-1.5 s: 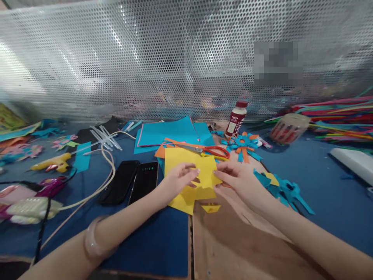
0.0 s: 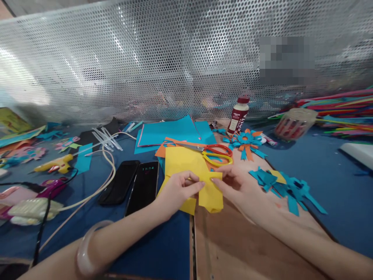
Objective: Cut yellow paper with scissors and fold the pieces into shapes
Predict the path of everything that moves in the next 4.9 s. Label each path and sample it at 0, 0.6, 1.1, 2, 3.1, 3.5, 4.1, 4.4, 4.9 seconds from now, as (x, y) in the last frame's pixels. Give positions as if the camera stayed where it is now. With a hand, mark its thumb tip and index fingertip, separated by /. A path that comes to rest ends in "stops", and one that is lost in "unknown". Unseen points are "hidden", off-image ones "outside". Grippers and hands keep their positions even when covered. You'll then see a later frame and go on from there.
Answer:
small yellow paper piece: (210, 191) (206, 195) (207, 195) (211, 200) (208, 193) stops
left hand: (207, 183)/(202, 186) (204, 176)/(211, 182) (207, 181)/(207, 189) (213, 195)/(214, 199) (207, 187)/(211, 188) stops
right hand: (215, 180)/(215, 174) (218, 192)/(204, 191) (214, 192)/(202, 191) (210, 183)/(207, 183) (212, 180)/(212, 180) (211, 180)/(214, 184) (211, 183)/(213, 186) (211, 182)/(214, 186) (213, 180)/(214, 183)

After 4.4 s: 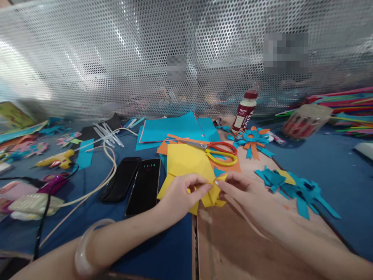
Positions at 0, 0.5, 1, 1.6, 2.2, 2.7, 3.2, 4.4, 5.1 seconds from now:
small yellow paper piece: (213, 192) (214, 192) (214, 193) (209, 192) (189, 177) (223, 148) (215, 156) (214, 186) (212, 185)
small yellow paper piece: hidden hidden (192, 174) (162, 133) (170, 139) (181, 148) (187, 170) hidden hidden
left hand: (211, 186)/(213, 189) (211, 186)/(212, 189) (193, 163)/(193, 167) (161, 138)/(161, 137) (168, 143)/(161, 128) (179, 153)/(181, 145) (188, 163)/(188, 163) (210, 185)/(206, 173) (210, 183)/(207, 168)
right hand: (216, 182)/(219, 186) (218, 180)/(219, 182) (218, 201)/(217, 191) (219, 192)/(216, 192) (208, 170)/(199, 166) (237, 152)/(229, 147) (236, 178)/(224, 159) (221, 179)/(217, 175) (215, 185)/(210, 181)

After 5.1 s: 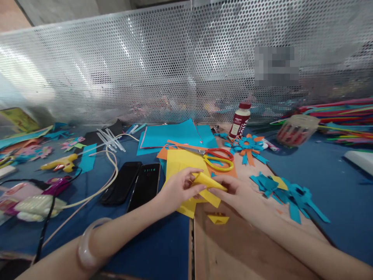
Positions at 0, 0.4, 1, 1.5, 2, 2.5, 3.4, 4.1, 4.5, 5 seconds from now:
left hand: (206, 186)/(204, 173) (206, 184)/(202, 184) (206, 183)/(203, 187) (205, 184)/(204, 186) (206, 184)/(205, 187) (207, 184)/(205, 186) (205, 184)/(201, 188) (206, 184)/(203, 187) (205, 184)/(201, 188) (206, 183)/(203, 186)

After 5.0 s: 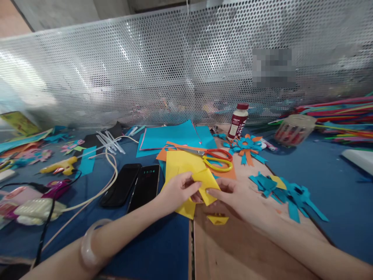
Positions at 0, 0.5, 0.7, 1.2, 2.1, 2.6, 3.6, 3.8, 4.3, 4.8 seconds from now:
small yellow paper piece: (206, 186) (208, 183) (208, 183) (209, 186) (212, 198) (212, 198) (206, 187) (203, 184) (208, 193) (210, 198)
left hand: (205, 184)/(202, 187) (208, 189)/(201, 197) (206, 189)/(200, 197) (204, 192)/(197, 198) (206, 202)/(199, 208) (203, 203)/(196, 208) (203, 185)/(197, 189) (200, 180)/(193, 185) (205, 191)/(201, 195) (208, 195)/(199, 198)
right hand: (209, 189)/(207, 191) (209, 187)/(209, 188) (209, 192)/(204, 192) (213, 195)/(202, 196) (213, 198)/(201, 195) (217, 185)/(208, 184) (223, 189)/(211, 176) (212, 186)/(209, 182) (210, 192)/(204, 188) (217, 181)/(213, 181)

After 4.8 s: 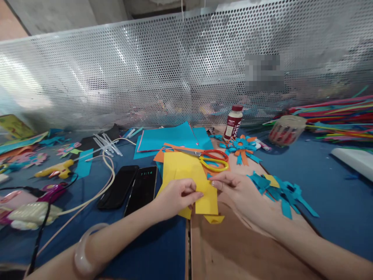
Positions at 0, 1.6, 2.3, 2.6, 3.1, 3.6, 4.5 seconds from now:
small yellow paper piece: (206, 198) (207, 180) (203, 178) (204, 179) (204, 180) (201, 189) (201, 189)
left hand: (204, 195)/(196, 198) (201, 189)/(191, 158) (198, 188)/(200, 177) (198, 187)/(199, 182) (197, 186)/(200, 183) (196, 186)/(200, 186) (198, 185)/(196, 186)
right hand: (212, 181)/(209, 181) (216, 176)/(211, 158) (211, 190)/(207, 180) (215, 189)/(210, 185) (216, 189)/(211, 185) (214, 187)/(212, 187) (209, 186)/(206, 188)

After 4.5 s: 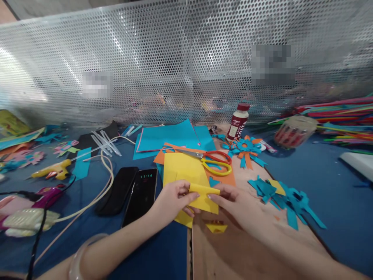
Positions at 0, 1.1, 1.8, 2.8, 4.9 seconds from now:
small yellow paper piece: (204, 198) (210, 217) (208, 213) (205, 202) (186, 162)
left hand: (200, 194)/(199, 194) (204, 212)/(207, 185) (204, 205)/(200, 205) (199, 195)/(194, 194) (180, 167)/(181, 168)
right hand: (212, 195)/(209, 196) (209, 201)/(205, 206) (210, 197)/(206, 202) (220, 195)/(217, 197) (213, 163)/(215, 158)

